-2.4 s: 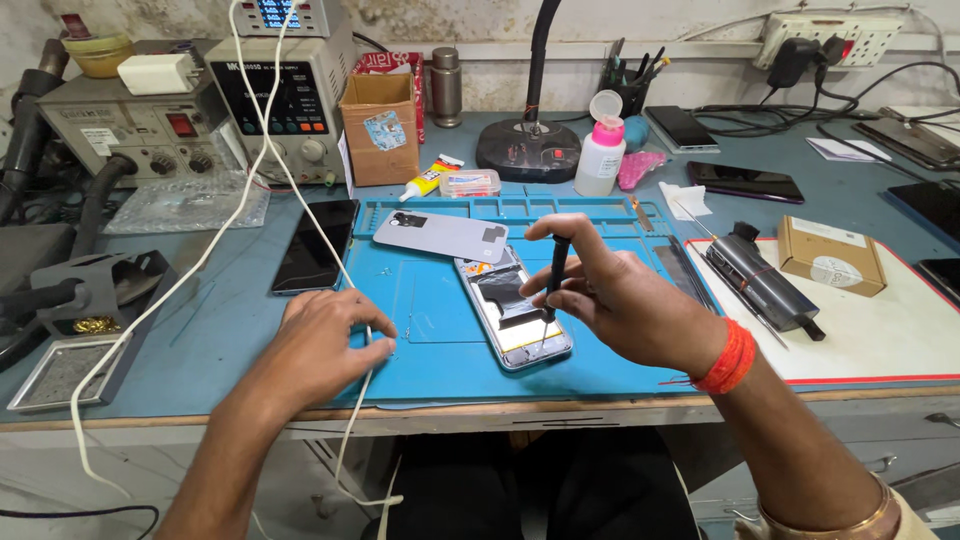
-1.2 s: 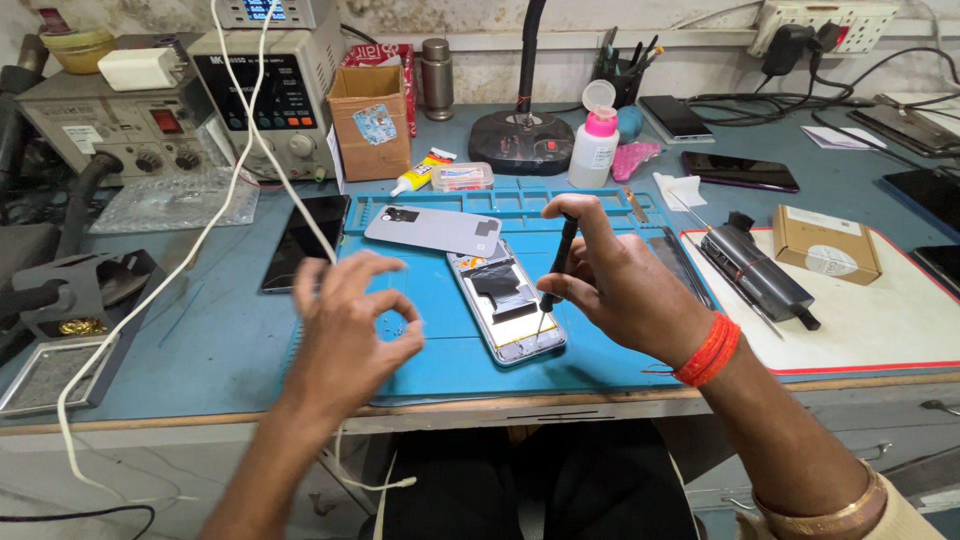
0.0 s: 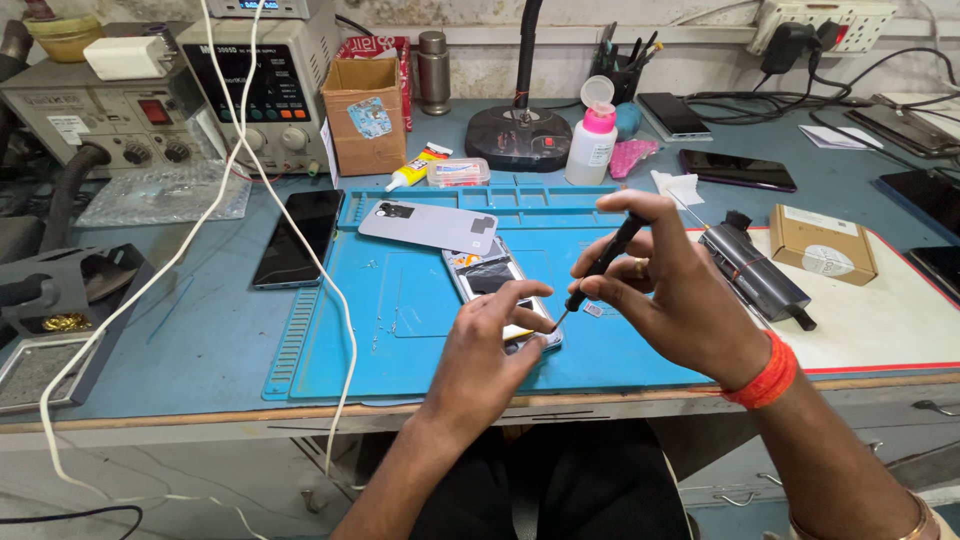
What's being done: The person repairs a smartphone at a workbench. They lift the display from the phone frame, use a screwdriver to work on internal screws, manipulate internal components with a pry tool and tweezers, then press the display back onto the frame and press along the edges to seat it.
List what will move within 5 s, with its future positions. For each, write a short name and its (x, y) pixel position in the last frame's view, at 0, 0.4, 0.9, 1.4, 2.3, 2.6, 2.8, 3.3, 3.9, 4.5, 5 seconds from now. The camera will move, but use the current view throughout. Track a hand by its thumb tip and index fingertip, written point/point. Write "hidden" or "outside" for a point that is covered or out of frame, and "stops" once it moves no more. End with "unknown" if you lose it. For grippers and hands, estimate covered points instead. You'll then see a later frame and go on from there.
black precision screwdriver: (598, 267) (595, 275) (592, 271) (588, 273) (581, 276) (586, 273) (579, 274) (593, 261) (570, 279) stops
left hand: (543, 342)/(547, 293) (538, 357)/(556, 294) (516, 348)/(531, 304) (371, 320)/(364, 318) (401, 300)/(395, 292) (485, 313)/(482, 303) (522, 317)/(518, 302) (541, 336)/(537, 282) (525, 351)/(540, 304) (522, 354)/(533, 305) (509, 347)/(519, 314)
right hand: (588, 286)/(606, 208) (586, 294)/(592, 218) (576, 279)/(592, 211) (585, 285)/(577, 226) (569, 292)/(562, 233) (575, 293)/(575, 243) (566, 287)/(585, 229) (579, 271)/(605, 202) (558, 296)/(569, 224) (554, 297)/(547, 232) (552, 300)/(557, 236)

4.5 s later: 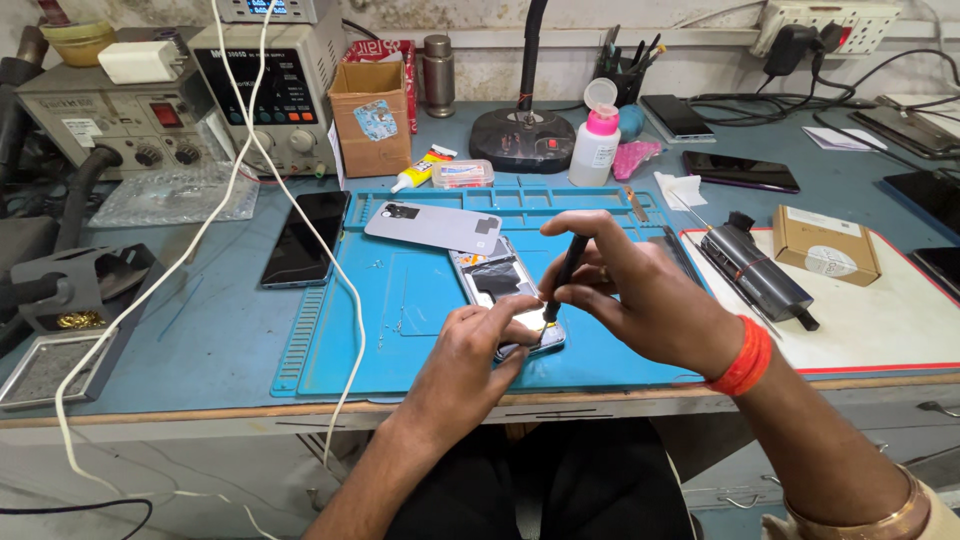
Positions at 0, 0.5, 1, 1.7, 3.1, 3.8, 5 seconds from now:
black precision screwdriver: (564, 279) (567, 280) (563, 287) (562, 289) (564, 276) (599, 258) (592, 266)
left hand: (526, 354)/(537, 304) (513, 346)/(523, 314) (384, 327)/(377, 318) (385, 326)/(375, 323) (491, 365)/(513, 345) (535, 338)/(545, 279) (529, 342)/(559, 271)
right hand: (557, 296)/(551, 233) (556, 300)/(560, 236) (549, 301)/(546, 244) (545, 304)/(549, 260) (552, 288)/(564, 233) (581, 274)/(607, 215) (576, 279)/(588, 214)

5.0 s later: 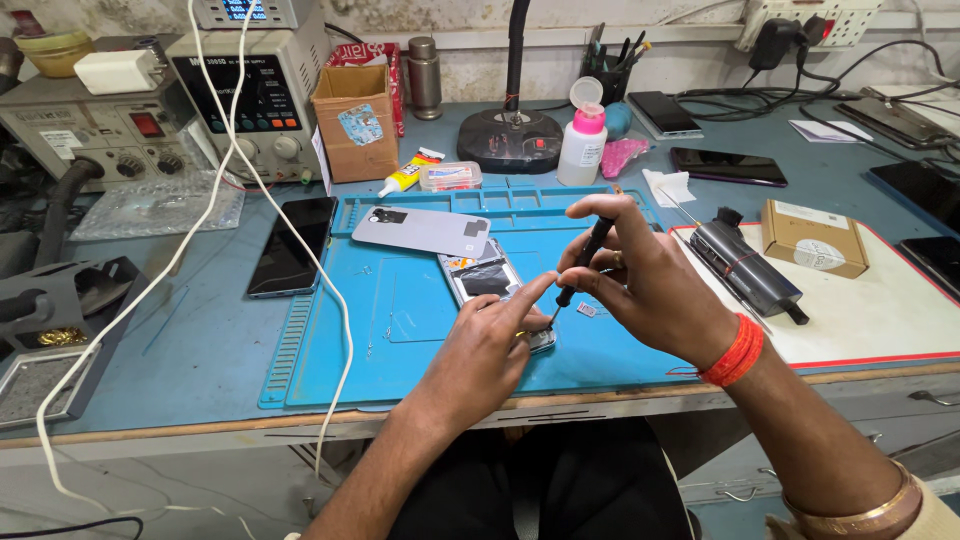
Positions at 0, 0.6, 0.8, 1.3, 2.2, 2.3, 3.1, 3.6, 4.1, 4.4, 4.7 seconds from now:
black precision screwdriver: (582, 266) (561, 265) (571, 262) (566, 267) (556, 269) (559, 262) (571, 267) (698, 227) (663, 263) stops
left hand: (522, 344)/(549, 272) (505, 320)/(522, 274) (510, 326)/(528, 302) (510, 330)/(530, 308) (512, 330)/(529, 311) (512, 329)/(532, 313) (520, 333)/(534, 318) (542, 363)/(541, 334) (538, 364)/(538, 339) (512, 339)/(501, 293) (502, 328)/(488, 280)
right hand: (567, 279)/(576, 214) (549, 281)/(543, 213) (574, 270)/(588, 222) (557, 277)/(548, 233) (547, 283)/(541, 230) (549, 274)/(553, 217) (552, 280)/(568, 220) (676, 227)/(674, 207) (659, 282)/(652, 260) (553, 351)/(563, 279) (494, 352)/(527, 268)

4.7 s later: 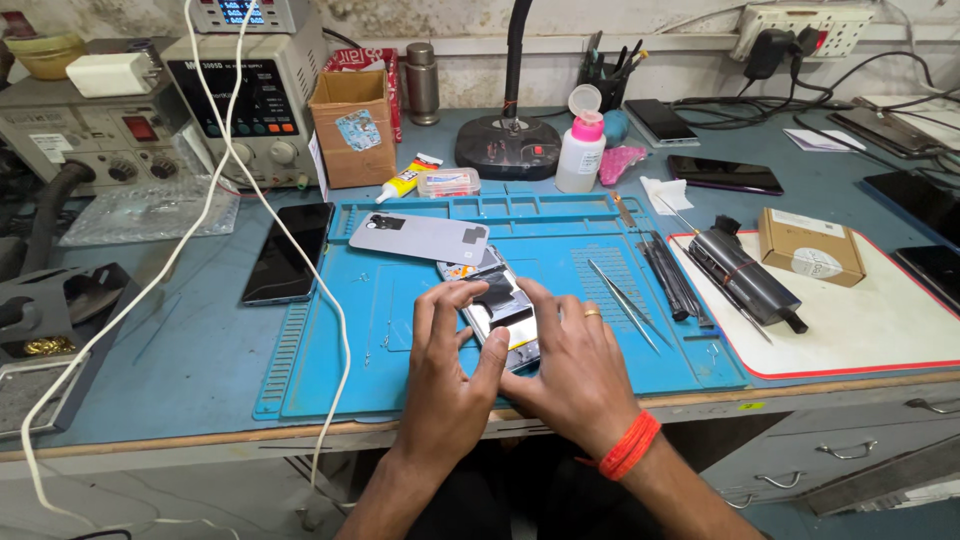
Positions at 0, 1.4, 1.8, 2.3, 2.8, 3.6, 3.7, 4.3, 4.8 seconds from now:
opened smartphone without back cover: (495, 310) (526, 374) (521, 368) (521, 365) (523, 362) (528, 370) (529, 370) (532, 369) (537, 364)
small SIM card tray: (587, 317) (587, 317) (587, 317) (585, 317) (604, 289) (643, 333) (645, 336) (621, 382) (600, 367)
left hand: (501, 336)/(487, 287) (556, 405)/(554, 363) (566, 404)/(567, 377) (570, 407)/(568, 370) (575, 397)/(571, 369) (586, 416)/(579, 384) (585, 416)/(579, 382) (586, 403)/(581, 371) (588, 385)/(585, 353)
right hand: (492, 360)/(526, 275) (583, 402)/(584, 370) (618, 346)/(607, 316) (583, 320)/(584, 308) (609, 305)/(596, 289) (661, 350)/(649, 331) (662, 357)/(642, 337) (640, 387)/(647, 369) (617, 379)/(623, 364)

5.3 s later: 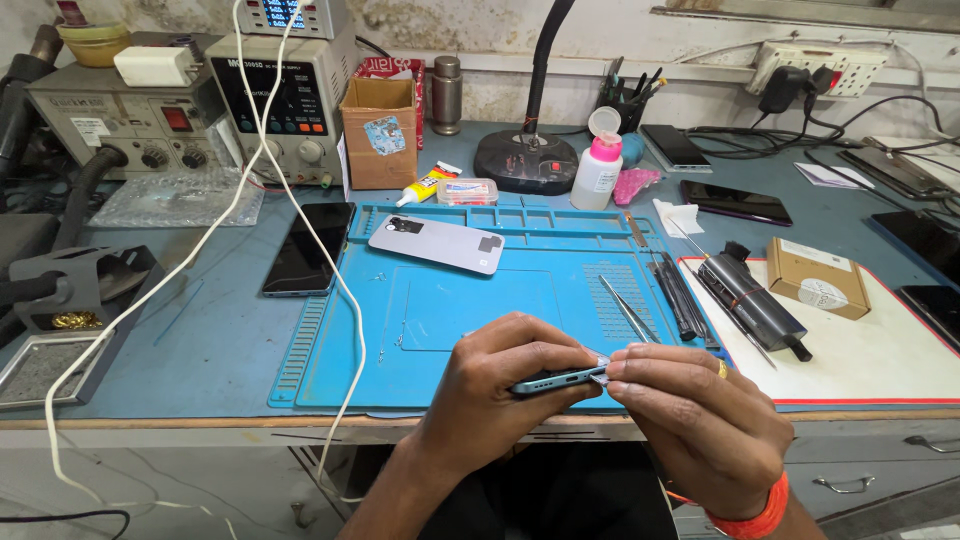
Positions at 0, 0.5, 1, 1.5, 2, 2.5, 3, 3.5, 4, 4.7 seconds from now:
small SIM card tray: (602, 375) (599, 373) (608, 373) (653, 341) (635, 321) (600, 354) (596, 351) (596, 357) (591, 354) (594, 365)
left hand: (593, 393)/(592, 360) (589, 391)/(588, 360) (596, 394)/(594, 362) (587, 388)/(586, 352) (586, 386)/(586, 353) (586, 381)/(586, 348) (586, 373)/(587, 343) (586, 376)/(586, 345) (586, 374)/(583, 344) (584, 384)/(581, 352)
right hand: (615, 387)/(619, 376) (614, 387)/(613, 374) (625, 386)/(622, 373) (665, 351)/(664, 341) (643, 338)/(649, 322) (620, 371)/(620, 347) (604, 370)/(595, 352) (610, 364)/(613, 347) (603, 373)/(603, 357) (604, 384)/(616, 352)

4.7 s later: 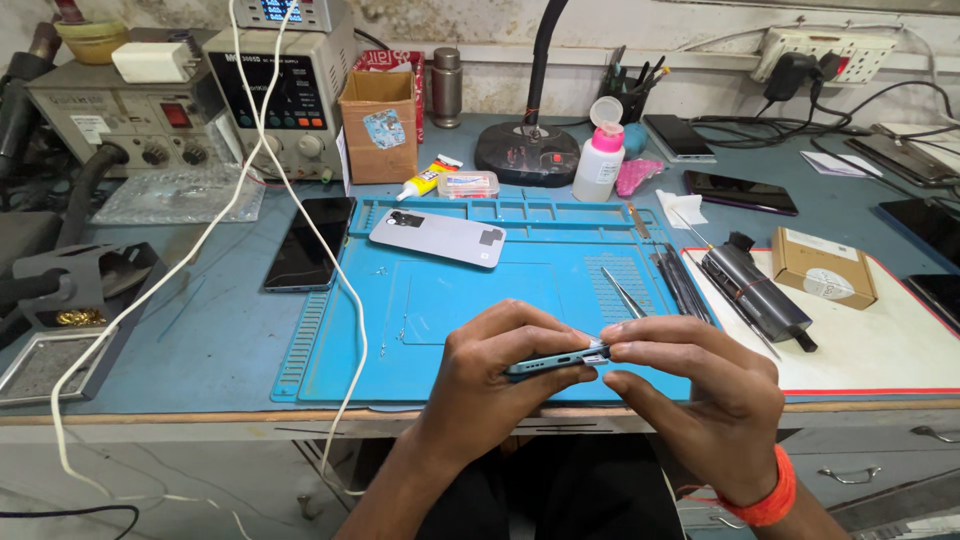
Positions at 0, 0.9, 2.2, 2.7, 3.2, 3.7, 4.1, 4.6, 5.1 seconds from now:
opened smartphone without back cover: (545, 357) (534, 368) (533, 300) (538, 295) (533, 297) (540, 300) (547, 318) (553, 331) (551, 326)
small SIM card tray: (595, 357) (599, 402) (571, 257) (576, 251) (566, 259) (577, 264) (624, 236) (604, 303) (593, 307)
left hand: (586, 377)/(583, 344) (586, 415)/(584, 387) (574, 286)/(564, 264) (576, 277)/(572, 255) (579, 286)/(569, 263) (585, 290)/(580, 266) (589, 312)/(576, 288) (599, 340)/(588, 311) (599, 334)/(589, 305)
right hand: (606, 376)/(618, 344) (614, 415)/(614, 406) (595, 258)/(582, 243) (596, 259)/(590, 246) (582, 267)/(565, 248) (591, 269)/(583, 254) (638, 242)/(631, 229) (626, 312)/(624, 288) (624, 330)/(610, 302)

